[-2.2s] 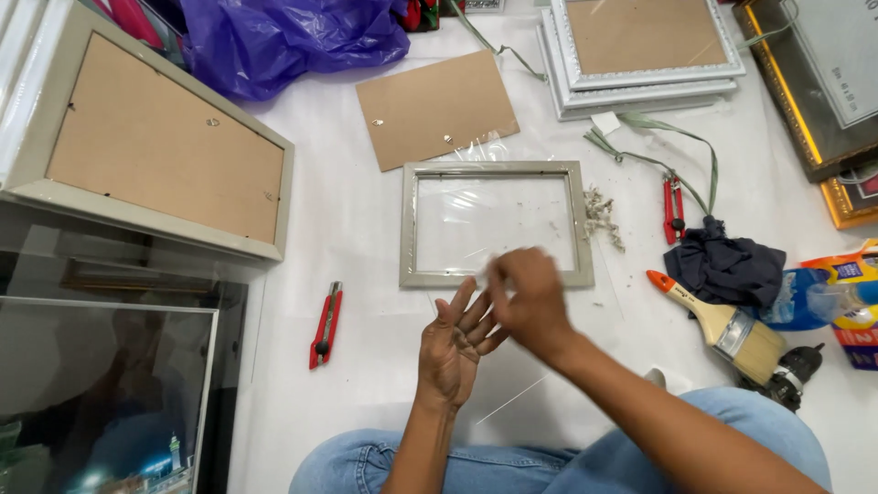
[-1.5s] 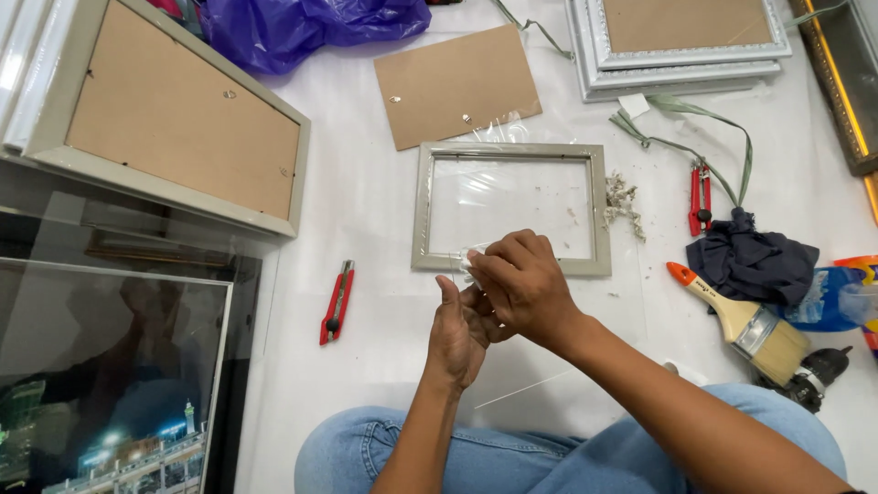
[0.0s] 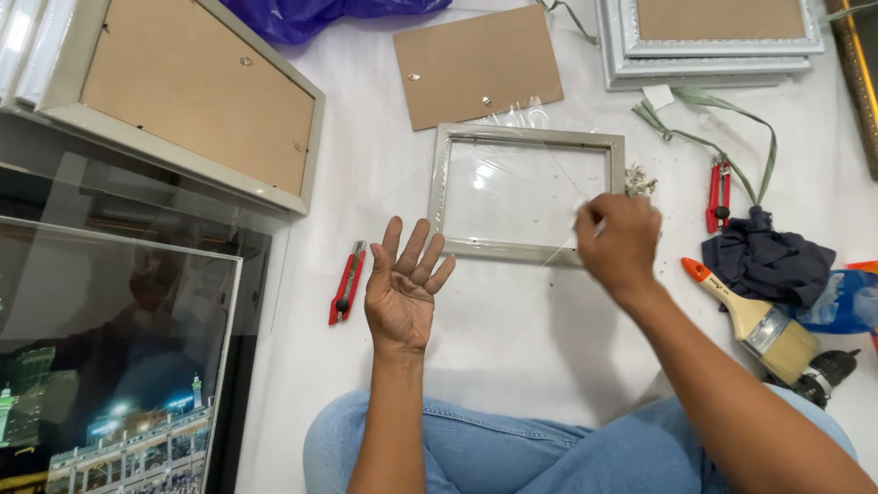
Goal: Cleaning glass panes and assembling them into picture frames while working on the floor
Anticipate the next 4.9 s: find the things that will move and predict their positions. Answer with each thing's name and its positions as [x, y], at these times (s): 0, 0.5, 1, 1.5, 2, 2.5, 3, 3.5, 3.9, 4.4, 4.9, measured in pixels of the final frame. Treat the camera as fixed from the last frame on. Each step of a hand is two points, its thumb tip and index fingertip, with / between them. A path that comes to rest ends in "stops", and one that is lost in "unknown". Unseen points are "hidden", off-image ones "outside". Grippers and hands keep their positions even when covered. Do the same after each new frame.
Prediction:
clear glass pane: [480, 231] [484, 234] [502, 245] [507, 256] [521, 262] [540, 272] [552, 278] [553, 278] [555, 285] [494, 282] [477, 242]
crumpled white tissue: [582, 220] [585, 214] [598, 204] [595, 196] [601, 198] [614, 192] [634, 186] [632, 182] [494, 256] [450, 337] [442, 321]
left hand: [369, 246]/[396, 220] [377, 248]/[402, 222] [402, 254]/[428, 228] [418, 254]/[442, 230] [429, 256]/[453, 232] [453, 262]/[479, 241] [460, 263]/[489, 243] [464, 263]/[492, 242] [468, 254]/[521, 290] [415, 247]/[463, 230] [360, 244]/[404, 218]
right hand: [583, 211]/[588, 221] [587, 209]/[591, 211] [601, 203]/[605, 205] [595, 199]/[601, 203] [605, 199]/[606, 203] [614, 197]/[621, 199] [638, 187]/[643, 192] [639, 179]/[642, 185] [501, 259]/[504, 257] [449, 342]/[456, 348] [445, 325]/[456, 336]

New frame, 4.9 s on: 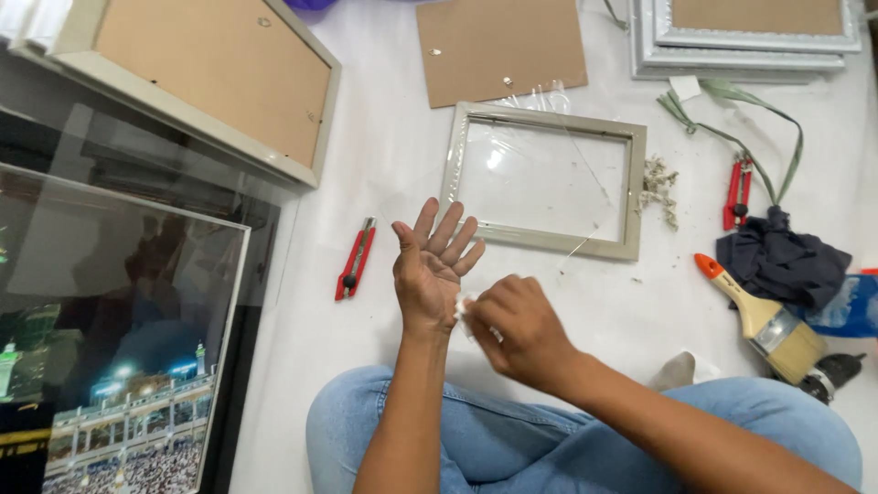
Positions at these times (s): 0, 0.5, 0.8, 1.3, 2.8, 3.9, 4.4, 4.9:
clear glass pane: [505, 231] [514, 221] [520, 219] [520, 221] [562, 262] [576, 282] [575, 280] [590, 300]
crumpled white tissue: [462, 307] [476, 320] [622, 211] [625, 208] [656, 195] [633, 215] [643, 193] [516, 250]
left hand: [386, 221]/[431, 199] [377, 227]/[423, 201] [376, 226]/[426, 200] [378, 231]/[426, 205] [446, 235]/[496, 220] [471, 245]/[520, 235] [471, 247]/[516, 237] [476, 253]/[546, 288]
right hand: [465, 312]/[475, 324] [473, 318]/[484, 335] [624, 205]/[631, 211] [632, 203]/[634, 210] [662, 199]/[664, 200] [632, 201]/[631, 213] [639, 196]/[642, 201] [517, 253]/[519, 258]

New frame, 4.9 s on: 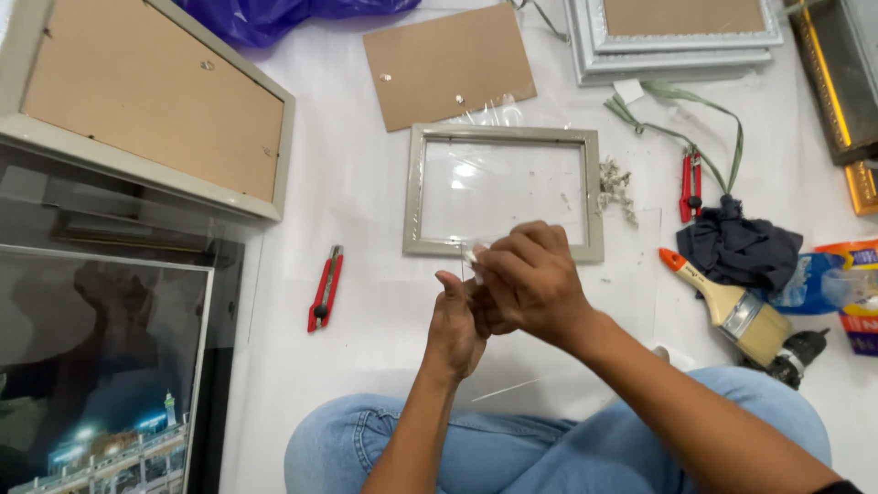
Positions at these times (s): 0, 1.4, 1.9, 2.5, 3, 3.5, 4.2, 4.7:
clear glass pane: [556, 302] [475, 226] [488, 236] [508, 256] [529, 274] [551, 287] [562, 299] [491, 265]
crumpled white tissue: [476, 261] [516, 250] [517, 250] [450, 293] [463, 283] [490, 252] [478, 259] [646, 189]
left hand: [437, 268]/[512, 294] [350, 245]/[380, 218] [379, 246]/[409, 220] [409, 252]/[433, 229] [425, 258]/[452, 236] [443, 260]/[476, 242] [457, 263]/[513, 283] [359, 251]/[410, 229]
right hand: [477, 264]/[480, 269] [518, 241]/[520, 250] [520, 240]/[522, 253] [454, 299]/[462, 308] [464, 284]/[475, 296] [490, 249]/[496, 257] [473, 275]/[478, 279] [647, 175]/[647, 175]

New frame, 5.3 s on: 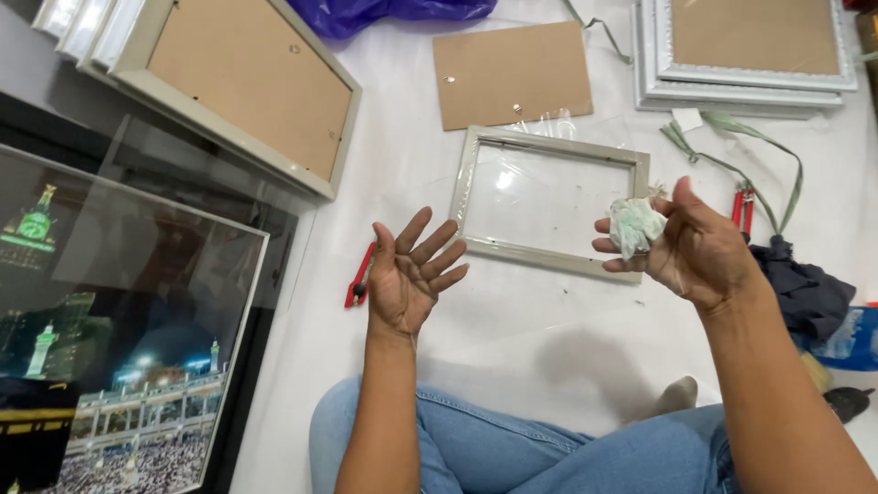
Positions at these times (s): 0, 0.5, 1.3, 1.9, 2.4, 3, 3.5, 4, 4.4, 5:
clear glass pane: [501, 240] [457, 233] [519, 250] [507, 238] [515, 235] [507, 231] [516, 233] [530, 236] [534, 249] [545, 259]
crumpled white tissue: [635, 226] [683, 212] [490, 282] [470, 324] [485, 309] [490, 308] [470, 320] [479, 309] [611, 231] [588, 246]
left hand: [370, 231]/[426, 214] [401, 237]/[390, 195] [435, 243]/[465, 211] [400, 235]/[436, 205] [410, 232]/[444, 206] [405, 226]/[435, 202] [409, 232]/[444, 203] [425, 238]/[461, 207] [430, 238]/[470, 211] [449, 245]/[485, 218]
right hand: [687, 177]/[663, 212] [675, 208]/[678, 183] [495, 292]/[482, 281] [474, 324]/[475, 331] [486, 310]/[498, 321] [495, 313]/[503, 319] [476, 320]/[476, 331] [477, 318]/[487, 322] [621, 214]/[622, 226] [583, 236]/[584, 248]

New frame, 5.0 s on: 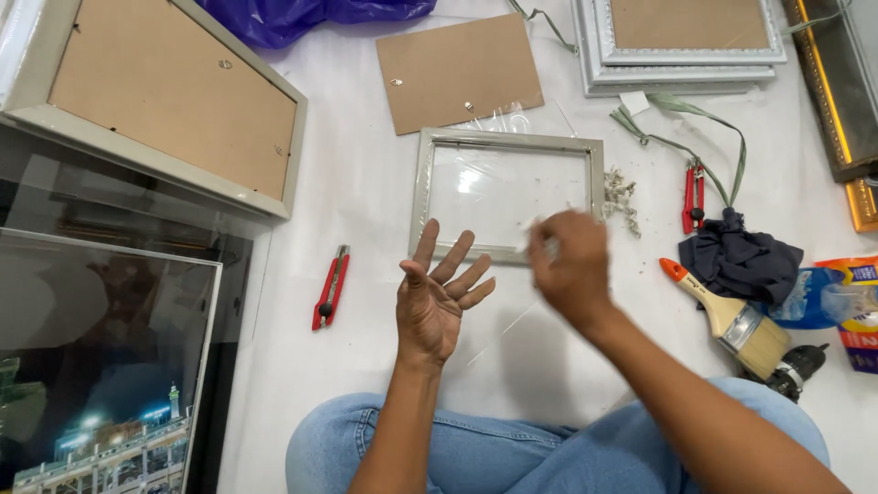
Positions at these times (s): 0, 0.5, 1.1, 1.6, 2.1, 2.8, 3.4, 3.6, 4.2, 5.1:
clear glass pane: [499, 258] [506, 260] [522, 264] [536, 269] [536, 270] [530, 268] [481, 237] [480, 236] [496, 246] [523, 263]
crumpled white tissue: [540, 239] [559, 221] [487, 261] [534, 244] [561, 225] [633, 186] [614, 210] [626, 193] [546, 208] [524, 218]
left hand: [399, 258]/[435, 223] [410, 257]/[445, 225] [410, 261]/[450, 230] [426, 261]/[470, 235] [428, 271]/[472, 240] [424, 285]/[464, 241] [361, 250]/[400, 217] [368, 249]/[406, 218] [395, 246]/[437, 221] [423, 264]/[463, 231]
right hand: [534, 229]/[536, 241] [562, 205]/[562, 216] [488, 266]/[491, 272] [525, 232]/[527, 242] [554, 213]/[553, 225] [559, 204]/[551, 202] [614, 237]/[625, 217] [638, 204]/[640, 200] [562, 207]/[561, 202] [520, 218]/[520, 209]

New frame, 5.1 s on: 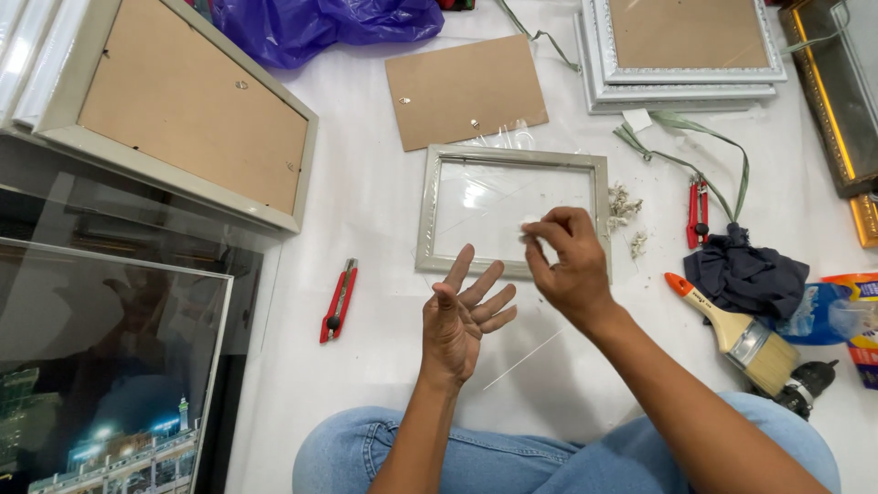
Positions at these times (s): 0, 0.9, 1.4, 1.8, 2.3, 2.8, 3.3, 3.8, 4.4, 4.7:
clear glass pane: [530, 279] [555, 296] [555, 290] [553, 298] [537, 291] [461, 253] [464, 253] [483, 257] [490, 259] [493, 264]
crumpled white tissue: [530, 235] [544, 246] [548, 243] [549, 232] [457, 294] [520, 259] [545, 234] [574, 217] [558, 235] [524, 252]
left hand: [431, 279]/[471, 248] [466, 299]/[500, 264] [462, 296]/[502, 263] [434, 287]/[509, 265] [411, 280]/[484, 259] [348, 261]/[384, 232] [365, 257]/[388, 232] [375, 258]/[404, 235] [379, 262]/[423, 235] [383, 265]/[427, 239]
right hand: [526, 235]/[526, 226] [534, 229]/[535, 243] [542, 226]/[542, 240] [542, 226]/[545, 238] [461, 306]/[458, 300] [512, 252]/[515, 258] [542, 234]/[546, 238] [575, 215]/[575, 220] [555, 222]/[555, 229] [516, 242]/[518, 251]

